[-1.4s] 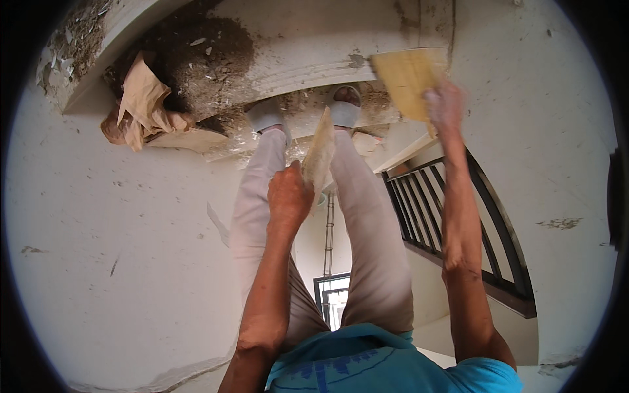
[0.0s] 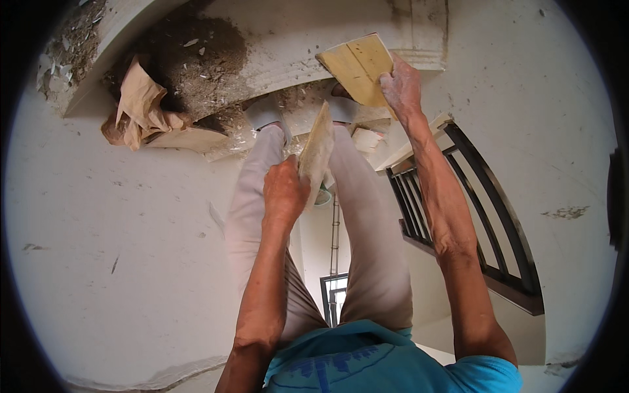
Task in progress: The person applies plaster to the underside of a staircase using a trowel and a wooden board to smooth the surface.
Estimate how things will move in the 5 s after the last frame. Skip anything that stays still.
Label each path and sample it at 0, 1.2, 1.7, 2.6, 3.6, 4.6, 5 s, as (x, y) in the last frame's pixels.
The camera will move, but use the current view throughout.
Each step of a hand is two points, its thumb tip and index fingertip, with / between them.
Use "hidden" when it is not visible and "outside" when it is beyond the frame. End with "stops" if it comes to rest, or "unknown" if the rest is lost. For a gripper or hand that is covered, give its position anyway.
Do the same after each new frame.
yellow plywood board: (360, 69) (368, 67) (395, 66) (293, 71) (391, 20) outside outside
stained brown wooden board: (316, 152) (319, 150) (320, 150) (317, 165) (323, 155) stops
right hand: (393, 78)/(388, 56) (401, 74)/(398, 53) (421, 73)/(418, 54) (317, 89)/(306, 68) (387, 32)/(390, 24) (413, 4)/(413, 0) (377, 6)/(376, 2)

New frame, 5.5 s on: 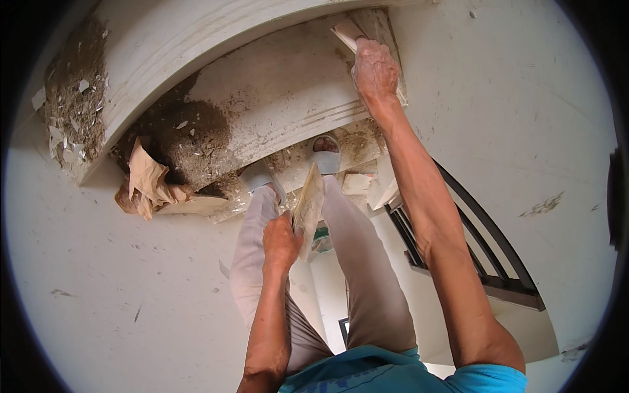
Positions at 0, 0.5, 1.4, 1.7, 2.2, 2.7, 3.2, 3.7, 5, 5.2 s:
yellow plywood board: (356, 42) (369, 62) (327, 82) (296, 86) (243, 111) (333, 116) (374, 151) (395, 163) (437, 147) (439, 146)
stained brown wooden board: (309, 208) (305, 206) (308, 208) (305, 205) (301, 198) (250, 227) (190, 242) (181, 264) (345, 313) (344, 321)
left hand: (297, 231)/(290, 222) (295, 229)/(287, 220) (295, 231)/(289, 218) (296, 230)/(290, 223) (297, 227)/(290, 221) (250, 255)/(241, 256) (190, 275)/(196, 269) (203, 301)/(194, 298) (349, 331)/(347, 330) (343, 337)/(342, 336)
right hand: (355, 57)/(354, 55) (382, 82)/(376, 59) (331, 98)/(331, 93) (312, 108)/(304, 85) (271, 121)/(252, 107) (359, 139)/(341, 115) (396, 173)/(388, 157) (415, 175)/(406, 164) (450, 150)/(443, 145) (450, 150)/(444, 141)

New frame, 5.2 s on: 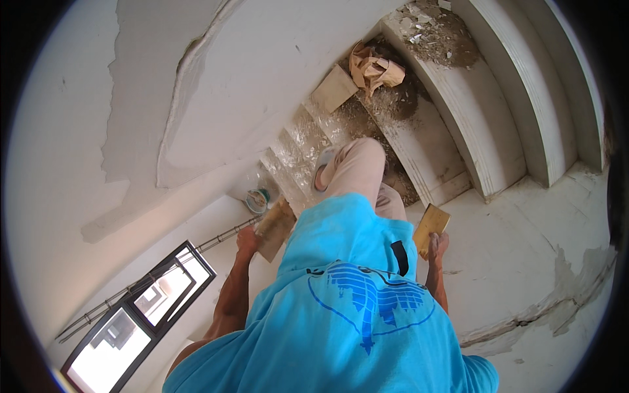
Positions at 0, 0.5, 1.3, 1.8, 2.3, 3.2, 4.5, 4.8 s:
yellow plywood board: (430, 229) (438, 188) (381, 77) (397, 75) (412, 84) (414, 99) (389, 122) (362, 118)
stained brown wooden board: (274, 229) (259, 200) (251, 208) (254, 201) (247, 196) (250, 187) (299, 92) (301, 90)
crumpled brown paper: (374, 69) (374, 69) (374, 69) (364, 59) (394, 45) (378, 67) (344, 89) (331, 86)
left hand: (257, 234)/(255, 233) (243, 209)/(242, 206) (240, 213)/(239, 213) (242, 211)/(238, 211) (236, 208)/(232, 208) (235, 198)/(232, 198) (294, 109)/(295, 110) (301, 111)/(299, 110)
right hand: (433, 234)/(432, 232) (439, 203)/(442, 203) (388, 80)/(389, 78) (404, 81)/(405, 77) (415, 94)/(419, 88) (421, 104)/(428, 97) (396, 131)/(398, 111) (370, 122)/(371, 105)

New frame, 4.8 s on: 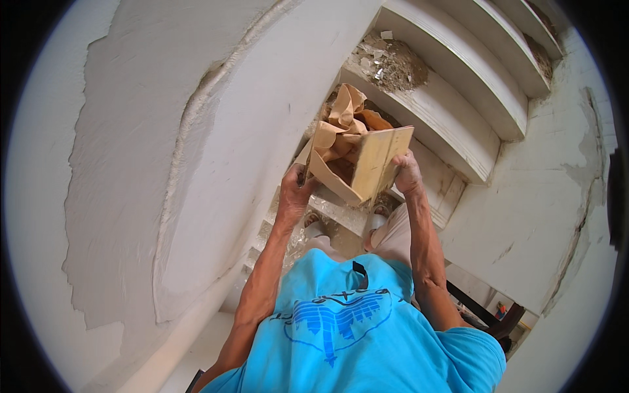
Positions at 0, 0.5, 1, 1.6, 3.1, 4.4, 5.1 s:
yellow plywood board: (380, 161) (344, 190) (337, 202) (336, 211) (340, 182) (332, 188) (306, 193)
stained brown wooden board: (311, 152) (319, 114) (301, 129) (313, 140) (314, 128) (351, 121) (417, 145)
crumpled brown paper: (342, 138) (340, 127) (322, 141) (317, 163) (312, 141) (302, 148) (289, 163)
left hand: (321, 174)/(313, 177) (314, 178)/(318, 169) (287, 172)/(310, 162) (308, 189)/(311, 175) (303, 192)/(303, 165) (305, 198)/(299, 178) (291, 201)/(286, 191)
right hand: (393, 160)/(382, 146) (360, 178)/(351, 172) (351, 192)/(349, 180) (344, 200)/(345, 189) (361, 180)/(354, 166) (370, 147)/(365, 141) (414, 135)/(386, 131)

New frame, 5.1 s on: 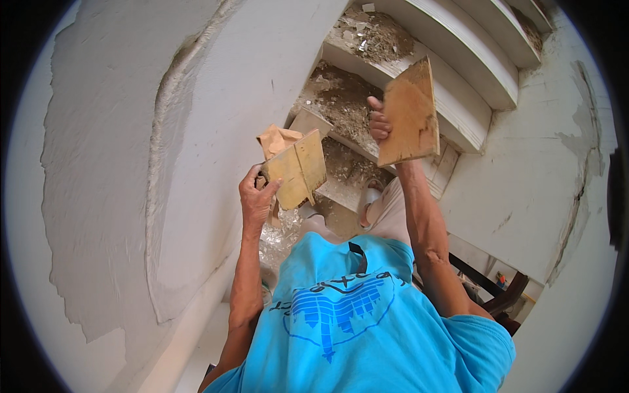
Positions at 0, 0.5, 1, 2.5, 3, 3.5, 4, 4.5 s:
yellow plywood board: (297, 170) (301, 176) (296, 185) (286, 199) (278, 220) (274, 237) stops
stained brown wooden board: (409, 113) (390, 130) (441, 141) (402, 191) (410, 171) (412, 165) (422, 161) (430, 150)
crumpled brown paper: (276, 140) (287, 146) (281, 158) (275, 175) (268, 198) (260, 218) stops
left hand: (282, 179)/(275, 169) (287, 183)/(282, 173) (278, 193)/(274, 184) (271, 203)/(267, 196) (265, 226)/(261, 220) (260, 242)/(256, 237) stops
right hand: (405, 103)/(376, 101) (391, 119)/(350, 120) (439, 134)/(407, 130) (415, 194)/(420, 191) (423, 172)/(434, 166) (390, 179)/(412, 166) (420, 185)/(427, 167) (432, 170)/(433, 157)

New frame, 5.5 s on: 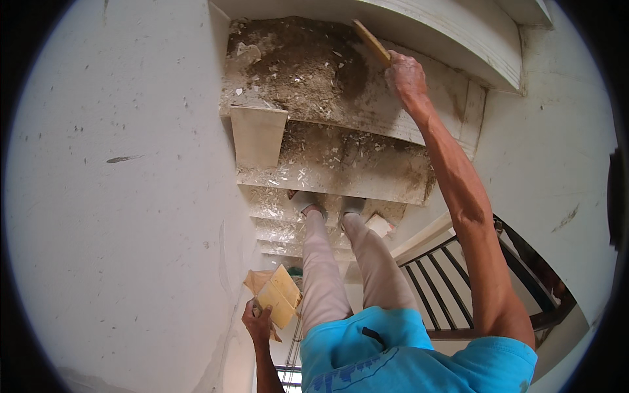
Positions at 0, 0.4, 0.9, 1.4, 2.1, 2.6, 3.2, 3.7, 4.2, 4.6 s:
stained brown wooden board: (374, 45) (366, 40) (341, 33) (318, 67) (420, 78) (335, 120) (476, 112) (356, 117) (410, 68) (384, 57)
right hand: (394, 66)/(388, 60) (389, 54)/(380, 41) (365, 46)/(351, 33) (347, 76)/(332, 68) (424, 100)/(423, 90) (358, 147)/(354, 128) (460, 129)/(463, 127) (379, 139)/(371, 124) (426, 78)/(420, 71) (397, 65)/(393, 61)

